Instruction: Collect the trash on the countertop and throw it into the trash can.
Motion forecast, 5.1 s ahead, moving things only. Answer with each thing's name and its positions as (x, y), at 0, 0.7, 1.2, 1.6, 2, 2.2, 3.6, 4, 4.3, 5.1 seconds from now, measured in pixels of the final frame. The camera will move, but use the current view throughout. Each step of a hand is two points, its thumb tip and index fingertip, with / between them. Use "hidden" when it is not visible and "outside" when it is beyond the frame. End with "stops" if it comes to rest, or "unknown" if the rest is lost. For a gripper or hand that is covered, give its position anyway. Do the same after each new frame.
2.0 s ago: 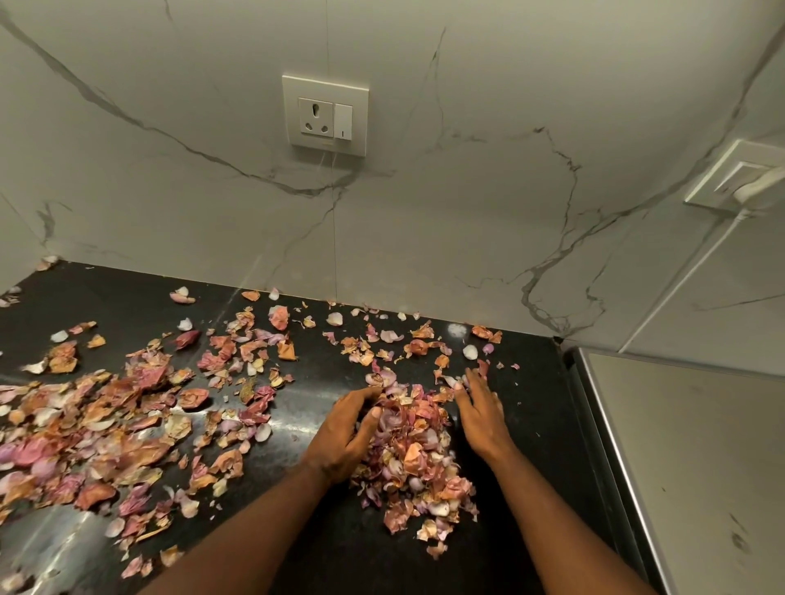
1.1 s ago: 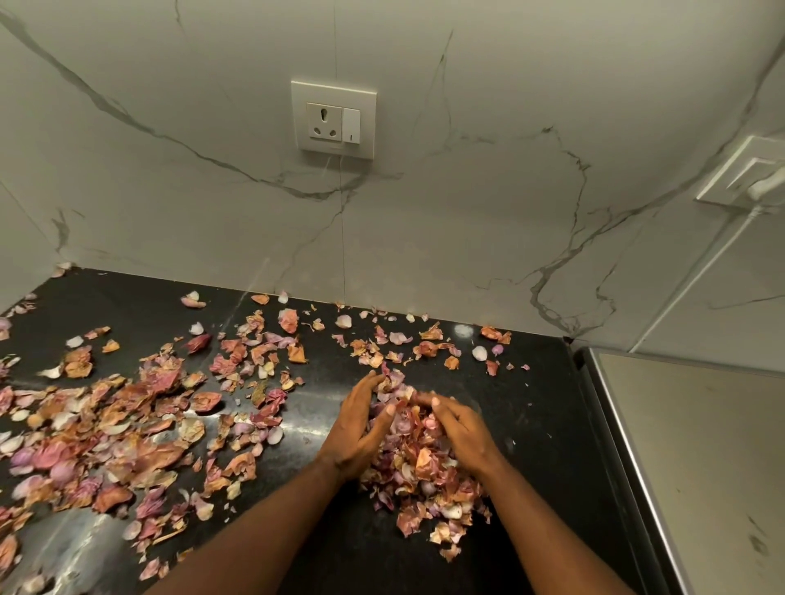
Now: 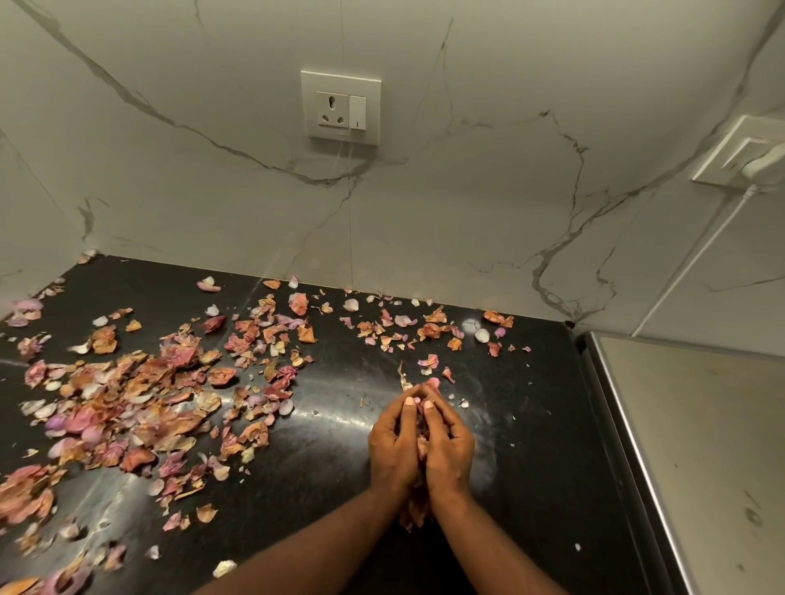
large handful of onion peels: (421, 448) (415, 436) (307, 556) outside hidden hidden outside outside outside hidden
left hand: (410, 403)/(420, 389) (398, 398)/(410, 388) (261, 535)/(276, 511) outside unknown
right hand: (426, 409)/(425, 392) (418, 401)/(416, 386) (293, 527)/(289, 504) outside unknown

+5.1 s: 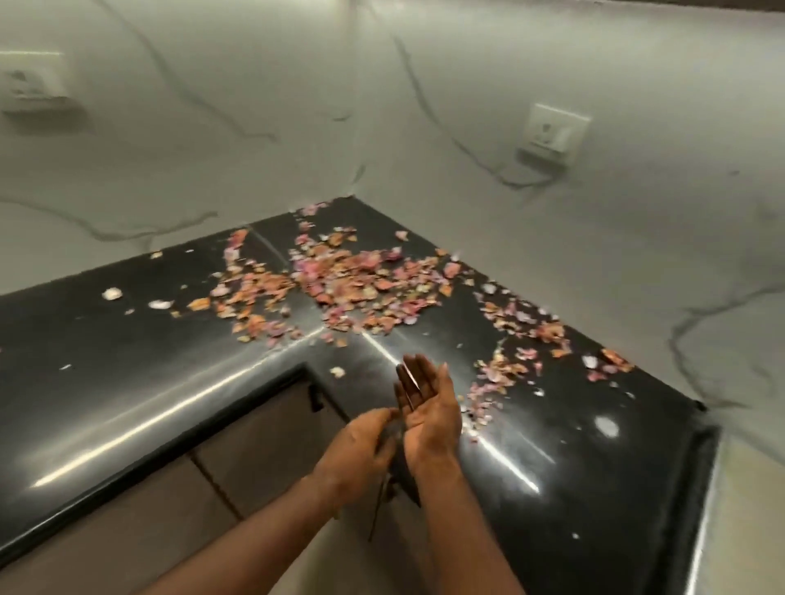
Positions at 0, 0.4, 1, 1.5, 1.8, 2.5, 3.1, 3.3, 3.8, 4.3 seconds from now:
small handful of onion peels: (494, 383) (494, 383) (494, 383) (494, 383) (528, 371) (529, 361) stops
left hand: (399, 436)/(406, 420) (494, 465)/(503, 419) (499, 362)/(524, 348) (489, 313)/(501, 321) (482, 310)/(493, 321) (472, 309)/(481, 333) stops
right hand: (437, 368)/(413, 361) (556, 404)/(532, 392) (537, 381)/(538, 373) (416, 374)/(432, 352) (485, 362)/(500, 352) (508, 379)/(509, 369) (530, 384)/(523, 370) (519, 398)/(506, 397) (525, 394)/(525, 378) (479, 385)/(500, 365)

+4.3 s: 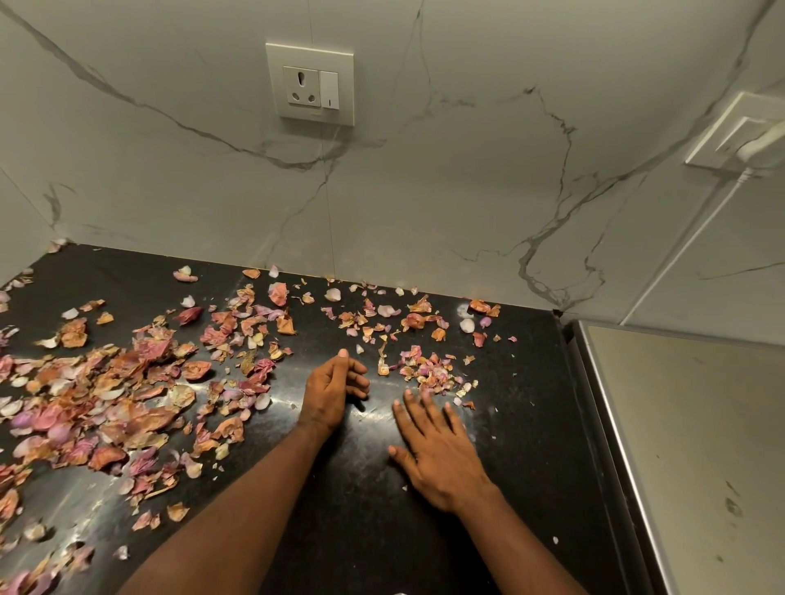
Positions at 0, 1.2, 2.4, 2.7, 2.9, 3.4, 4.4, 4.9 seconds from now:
small handful of onion peels: (429, 372) (439, 380) (422, 389) (413, 384) (438, 399) (457, 401) (347, 431) outside
left hand: (341, 353)/(361, 375) (427, 376)/(431, 362) (375, 373)/(380, 379) (372, 371)/(377, 377) (370, 371)/(377, 378) (370, 371)/(377, 379) (340, 403)/(371, 406) outside/(178, 584)
right hand: (392, 444)/(399, 397) (472, 393)/(476, 361) (434, 365)/(425, 346) (384, 386)/(387, 362) (412, 395)/(414, 396) (422, 392)/(434, 390) (345, 392)/(335, 419) outside

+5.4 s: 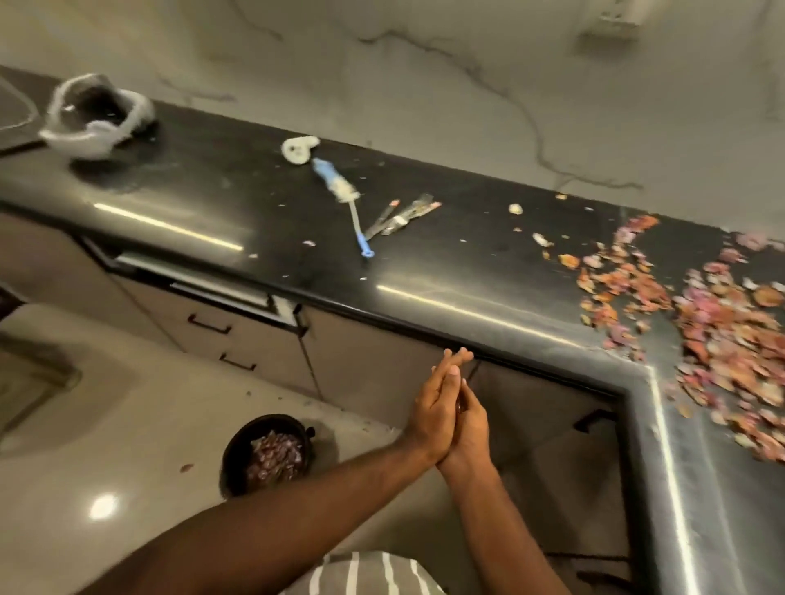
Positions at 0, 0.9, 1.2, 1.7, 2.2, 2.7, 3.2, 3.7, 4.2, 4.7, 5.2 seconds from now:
small handful of onion peels: (456, 405) (220, 423) hidden hidden hidden hidden hidden hidden hidden hidden hidden
left hand: (454, 371)/(474, 358) (103, 407)/(128, 403) (173, 379)/(197, 374) (455, 378)/(482, 390) outside outside outside outside outside outside outside

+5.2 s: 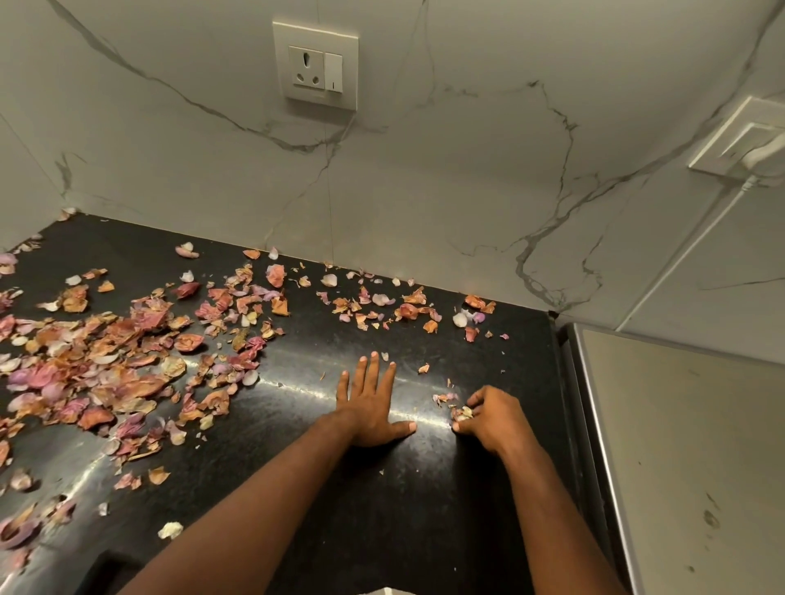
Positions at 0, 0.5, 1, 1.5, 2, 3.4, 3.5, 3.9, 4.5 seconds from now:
pinch of onion peel scraps: (456, 409) (427, 382) (443, 396) (442, 391) (451, 416) (462, 421) (463, 420) (485, 430) (385, 441)
left hand: (416, 425)/(390, 361) (416, 425)/(392, 361) (417, 426)/(392, 363) (416, 426)/(391, 361) (415, 420)/(391, 359) (395, 375)/(397, 375) (390, 378)/(397, 377) (392, 392)/(393, 386) (371, 420)/(374, 401)
right hand: (452, 430)/(468, 407) (435, 373)/(430, 351) (450, 395)/(445, 376) (439, 393)/(441, 368) (450, 412)/(435, 414) (460, 415)/(453, 412) (463, 416)/(454, 416) (465, 403)/(468, 400) (376, 410)/(349, 402)

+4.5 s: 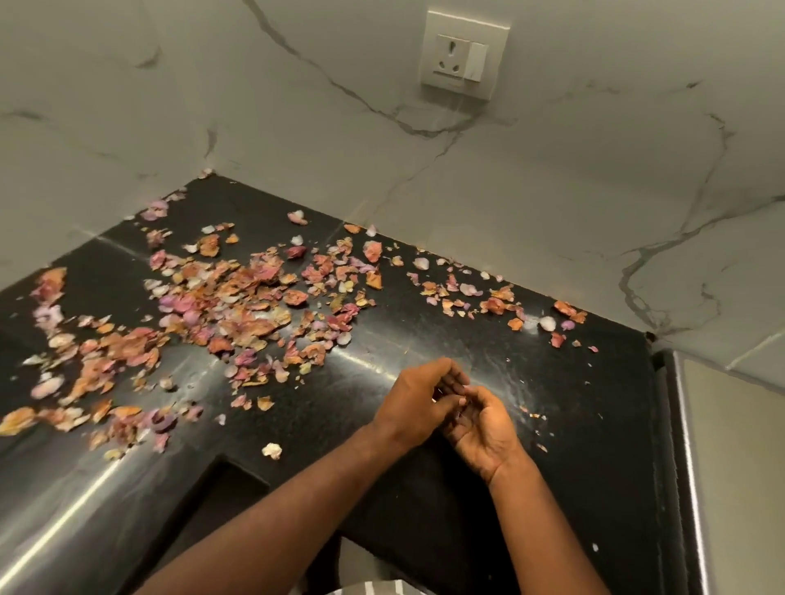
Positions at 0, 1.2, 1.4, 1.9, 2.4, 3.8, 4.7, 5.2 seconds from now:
pinch of onion peel scraps: (464, 421) outside outside outside hidden hidden hidden hidden
left hand: (458, 397)/(464, 381) outside unknown
right hand: (460, 390)/(436, 378) outside outside outside outside (414, 475)/(390, 476) (506, 378)/(528, 365) (527, 351)/(553, 340)

